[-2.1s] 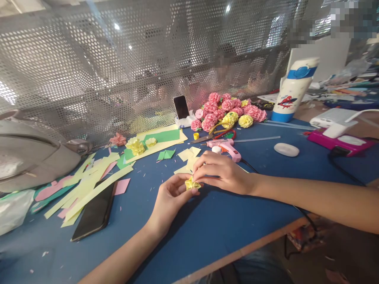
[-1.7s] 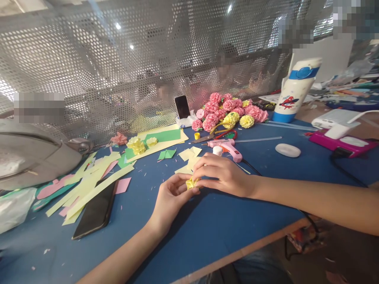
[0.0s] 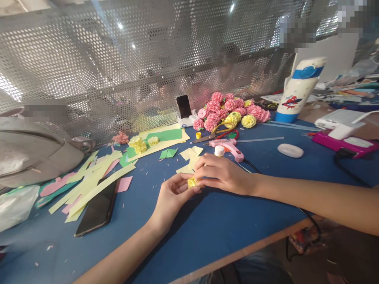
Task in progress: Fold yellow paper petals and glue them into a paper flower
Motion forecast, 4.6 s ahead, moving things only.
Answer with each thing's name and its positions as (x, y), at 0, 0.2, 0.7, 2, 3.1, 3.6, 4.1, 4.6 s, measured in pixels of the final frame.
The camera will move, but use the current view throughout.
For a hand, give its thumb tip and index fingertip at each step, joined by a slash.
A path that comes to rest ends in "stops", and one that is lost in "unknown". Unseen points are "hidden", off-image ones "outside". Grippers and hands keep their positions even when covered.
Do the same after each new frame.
left hand: (202, 187)/(197, 178) (202, 187)/(197, 178) (202, 186)/(197, 178) (202, 188)/(195, 180) (197, 181)/(198, 175) stops
right hand: (199, 183)/(196, 181) (199, 184)/(196, 180) (200, 183)/(196, 179) (198, 185)/(198, 186) (198, 180)/(192, 177) (199, 179)/(196, 181) (199, 177)/(197, 178) (202, 169)/(198, 170)

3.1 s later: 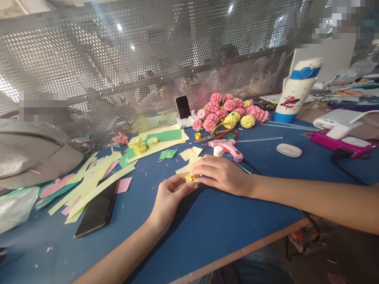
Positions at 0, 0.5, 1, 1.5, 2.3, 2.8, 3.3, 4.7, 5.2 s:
right hand: (197, 180)/(192, 178) (198, 179)/(195, 181) (198, 178)/(196, 179) (202, 169)/(197, 170) (199, 178)/(196, 179) (200, 173)/(195, 173) (199, 177)/(194, 176) (199, 176)/(199, 175) (199, 177)/(194, 178)

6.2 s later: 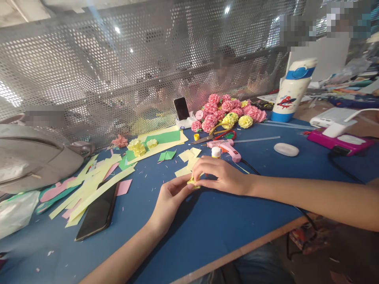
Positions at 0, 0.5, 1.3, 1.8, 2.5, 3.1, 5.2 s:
small folded yellow paper flower: (193, 182) (192, 181) (193, 182) (193, 182) (190, 182) (191, 182) (165, 161)
left hand: (195, 183)/(199, 175) (194, 182)/(195, 175) (196, 185)/(196, 176) (196, 183)/(198, 176) (195, 184)/(195, 177) (194, 182)/(195, 175) (161, 141)/(161, 141)
right hand: (196, 184)/(196, 182) (197, 178)/(195, 179) (197, 180)/(197, 182) (200, 173)/(195, 176) (196, 183)/(194, 183) (197, 178)/(193, 180) (228, 181)/(211, 180)

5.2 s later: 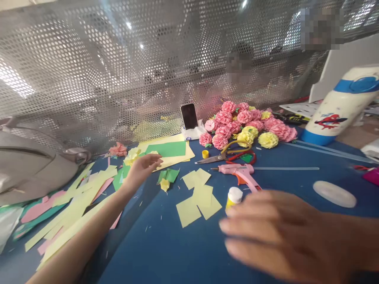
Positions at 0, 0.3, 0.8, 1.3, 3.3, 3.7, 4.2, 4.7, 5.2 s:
yellow glue stick: (233, 201) (231, 197) (192, 160) stops
pale yellow paper square: hidden hidden hidden hidden (213, 229) (216, 236) (215, 233) (217, 239) (218, 237)
left hand: (162, 161)/(163, 158) (169, 171)/(168, 178) (192, 181)/(188, 176) unknown
right hand: (263, 274)/(236, 271) (231, 209)/(217, 176) (191, 169)/(183, 152) (188, 168)/(181, 149) (227, 226)/(219, 236) (228, 238)/(223, 241) (225, 231)/(226, 239) (231, 246)/(239, 250) (225, 249)/(237, 238)

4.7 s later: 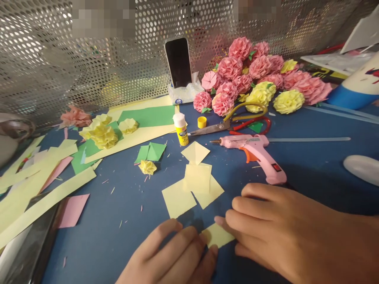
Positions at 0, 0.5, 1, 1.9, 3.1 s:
pale yellow paper square: (218, 235) (221, 235) (223, 240) (226, 257) (221, 257)
left hand: (211, 273)/(215, 253) outside/(214, 250) (241, 277)/(217, 244) (210, 237)/(218, 248) (210, 270)/(219, 254)
right hand: (238, 244)/(247, 248) (234, 257)/(246, 235) (222, 267)/(224, 230) (222, 265)/(234, 259) (235, 246)/(234, 240)

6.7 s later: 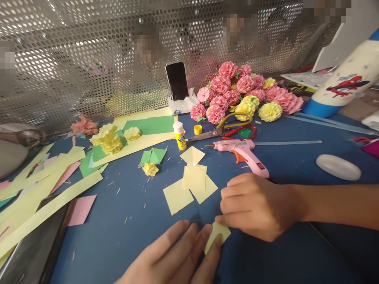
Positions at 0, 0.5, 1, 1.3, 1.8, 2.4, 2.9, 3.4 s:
pale yellow paper square: (217, 236) (216, 239) (219, 246) (208, 234) (229, 240) (216, 245) (212, 247) (210, 252)
right hand: (229, 220)/(232, 224) (230, 220)/(230, 225) (220, 230)/(223, 226) (223, 225)/(218, 229) (219, 235)/(206, 211) (220, 236)/(205, 223) (223, 234)/(215, 238) (232, 255)/(216, 249)

